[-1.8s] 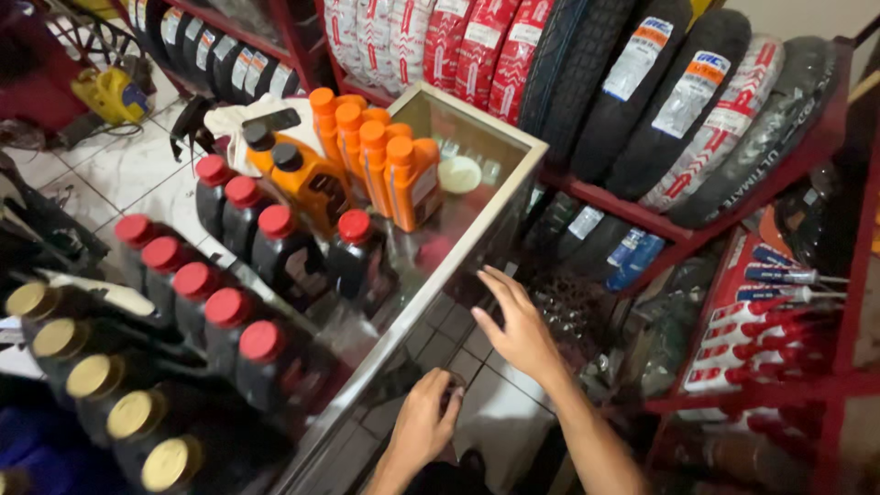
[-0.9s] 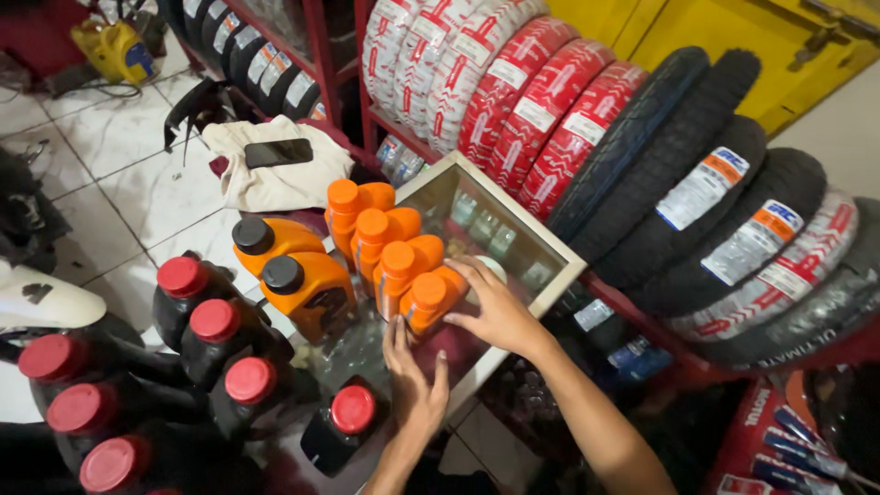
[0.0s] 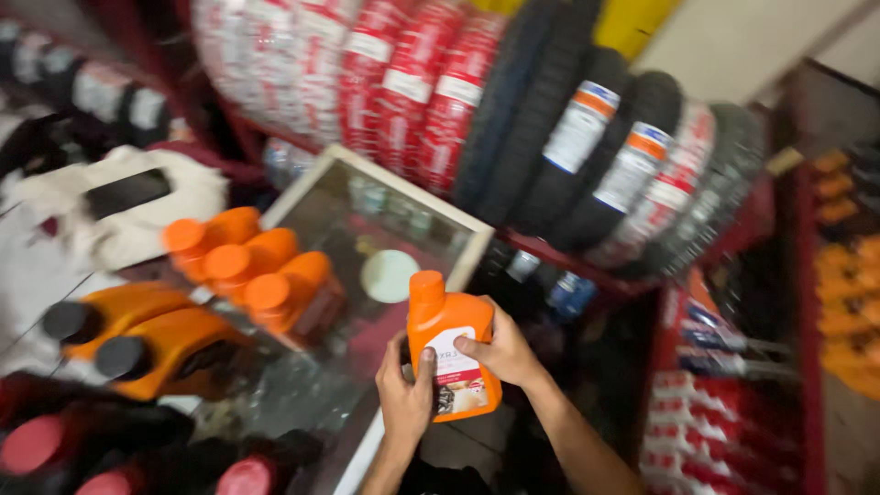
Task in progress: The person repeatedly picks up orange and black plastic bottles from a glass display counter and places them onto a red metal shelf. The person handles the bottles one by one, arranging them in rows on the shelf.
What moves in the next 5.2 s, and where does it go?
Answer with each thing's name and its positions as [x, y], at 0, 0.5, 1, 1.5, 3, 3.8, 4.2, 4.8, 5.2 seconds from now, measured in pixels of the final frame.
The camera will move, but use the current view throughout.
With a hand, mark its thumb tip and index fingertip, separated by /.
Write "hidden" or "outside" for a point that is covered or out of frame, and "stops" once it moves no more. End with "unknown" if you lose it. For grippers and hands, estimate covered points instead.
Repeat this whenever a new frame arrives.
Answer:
orange oil bottle with orange cap: [452, 351] [639, 494] outside outside outside outside stops
orange oil bottle with orange cap: [294, 297] [294, 297] [294, 297] [294, 297] [294, 297] [294, 297] [294, 297] [294, 297] [290, 252]
left hand: [429, 348]/[414, 329] [616, 484]/[629, 441] outside [860, 373]/outside outside [766, 368]/[780, 372] [595, 377]/[597, 363] [386, 348]/[378, 330] [359, 351]/[356, 338]
right hand: [457, 343]/[457, 307] [658, 489]/[676, 453] outside outside outside outside/[775, 464] [613, 421]/[612, 382] [322, 280]/[312, 212] [324, 274]/[324, 218]

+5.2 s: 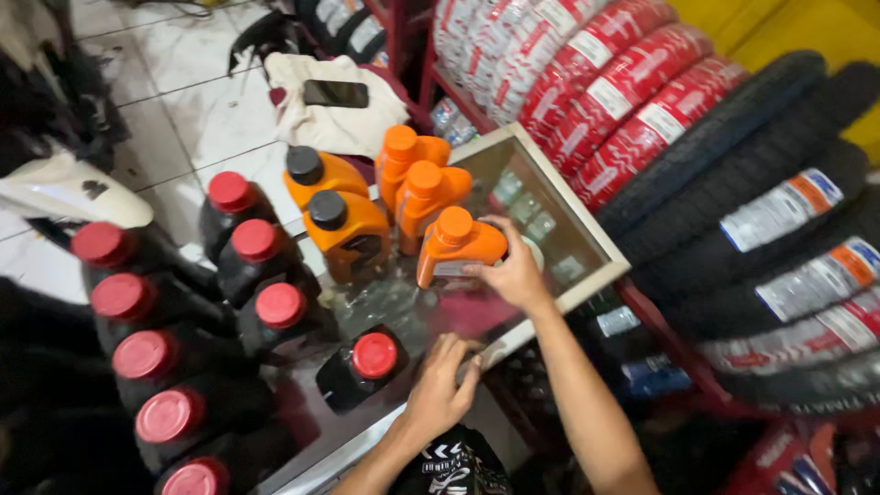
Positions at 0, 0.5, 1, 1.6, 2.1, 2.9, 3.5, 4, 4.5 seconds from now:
orange oil bottle with orange cap: [459, 247] [593, 390] outside outside outside outside outside stops
left hand: [476, 362]/[477, 348] [571, 390]/[563, 354] outside outside outside outside outside [735, 411]/[738, 426] [641, 365]/[626, 366]
right hand: [463, 273]/[484, 222] [604, 380]/[625, 351] outside outside outside outside outside outside [639, 389]/[650, 377]

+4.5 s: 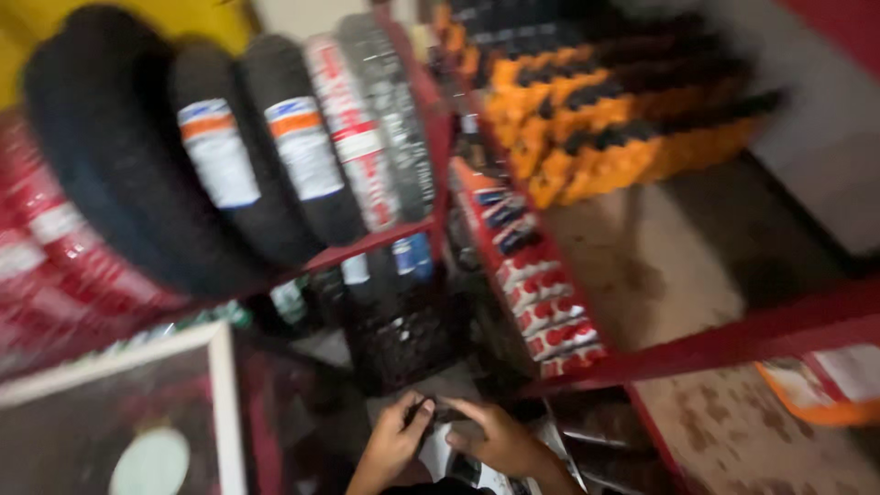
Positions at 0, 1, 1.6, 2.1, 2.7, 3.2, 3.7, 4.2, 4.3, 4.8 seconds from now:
orange oil bottle with orange cap: outside outside outside outside [542, 418] [634, 458] [690, 428] [754, 282] [751, 283] [754, 257]
left hand: [431, 403]/[427, 410] outside outside outside/[279, 477] [514, 425]/[507, 392] [595, 454]/[618, 401] [620, 392]/[647, 349] [679, 171]/[695, 182] [688, 199]/[702, 207] [711, 276]/[710, 244]
right hand: [450, 438]/[443, 401] outside outside [323, 409]/[310, 384] [546, 411]/[563, 364] [716, 474]/[716, 458] [650, 455]/[702, 440] [725, 302]/[794, 285] [722, 297]/[788, 280] [706, 303]/[761, 307]

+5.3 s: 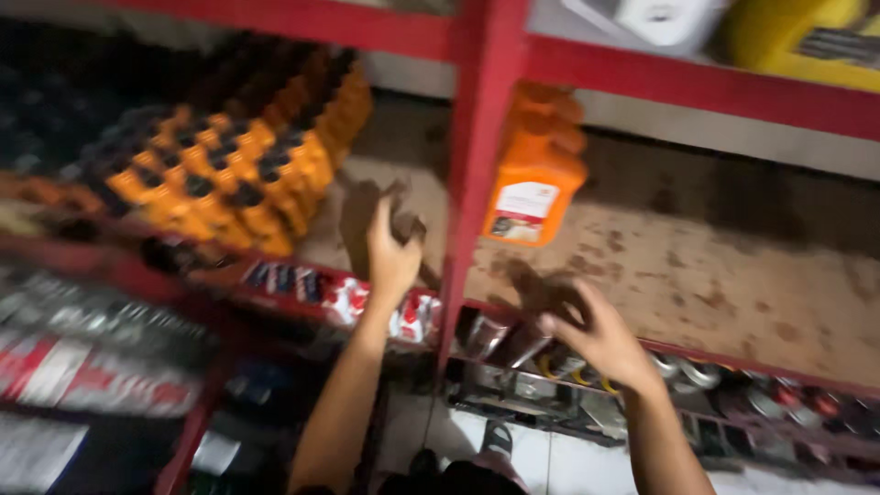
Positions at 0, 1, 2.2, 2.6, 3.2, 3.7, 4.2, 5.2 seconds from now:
orange oil bottle with orange cap: outside outside outside outside outside [543, 460] [589, 377] [500, 194]
left hand: [417, 220]/[400, 188] outside outside outside outside outside/[462, 434] [509, 414]/[480, 362] [457, 162]/[464, 144]
right hand: [546, 322]/[548, 289] outside outside outside outside [589, 408]/[512, 356] [579, 398]/[576, 343] [531, 220]/[548, 191]

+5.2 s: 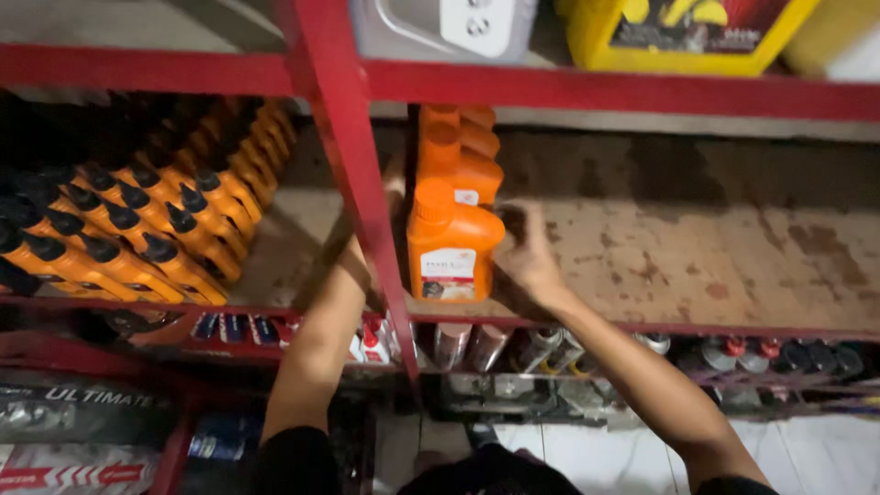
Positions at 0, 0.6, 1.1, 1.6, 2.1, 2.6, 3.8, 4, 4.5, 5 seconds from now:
left hand: [411, 186]/[413, 166] [418, 261]/[423, 234] [431, 255]/[434, 233] [428, 240]/[432, 228] [401, 229]/[403, 210] [379, 454]/[367, 441] outside outside outside outside
right hand: [498, 235]/[509, 203] [489, 109]/[479, 117] [479, 120]/[471, 129] [481, 134]/[477, 142] [532, 146]/[527, 151] [503, 455]/[478, 448] unknown

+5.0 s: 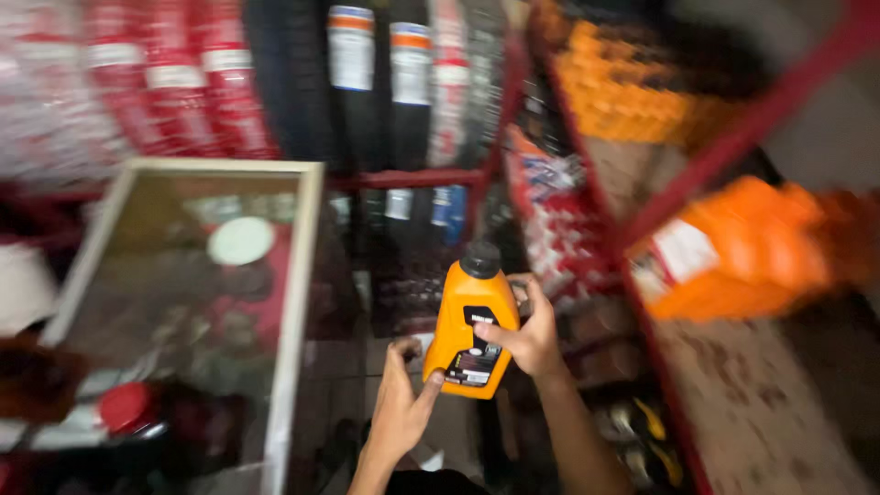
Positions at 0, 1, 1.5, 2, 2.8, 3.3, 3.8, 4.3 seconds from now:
yellow-orange bottle with black cap: [472, 325] [827, 397] [779, 332] [797, 306] [716, 315] stops
yellow-orange bottle with black cap: [34, 381] [34, 381] [34, 381] [34, 381] [34, 381] [34, 381] outside [173, 318]
left hand: [441, 370]/[419, 342] [766, 397]/[788, 357] [648, 320]/[669, 307] [596, 313]/[615, 308] [438, 291]/[432, 266] [334, 343]/[268, 334] [292, 358]/[222, 348] [284, 334]/[206, 357]
right hand: [478, 325]/[497, 283] [781, 420]/outside [754, 361]/[845, 366] [761, 340]/[868, 341] [477, 294]/[477, 274] [265, 312]/[240, 297] [21, 367]/outside [173, 312]/[154, 280]

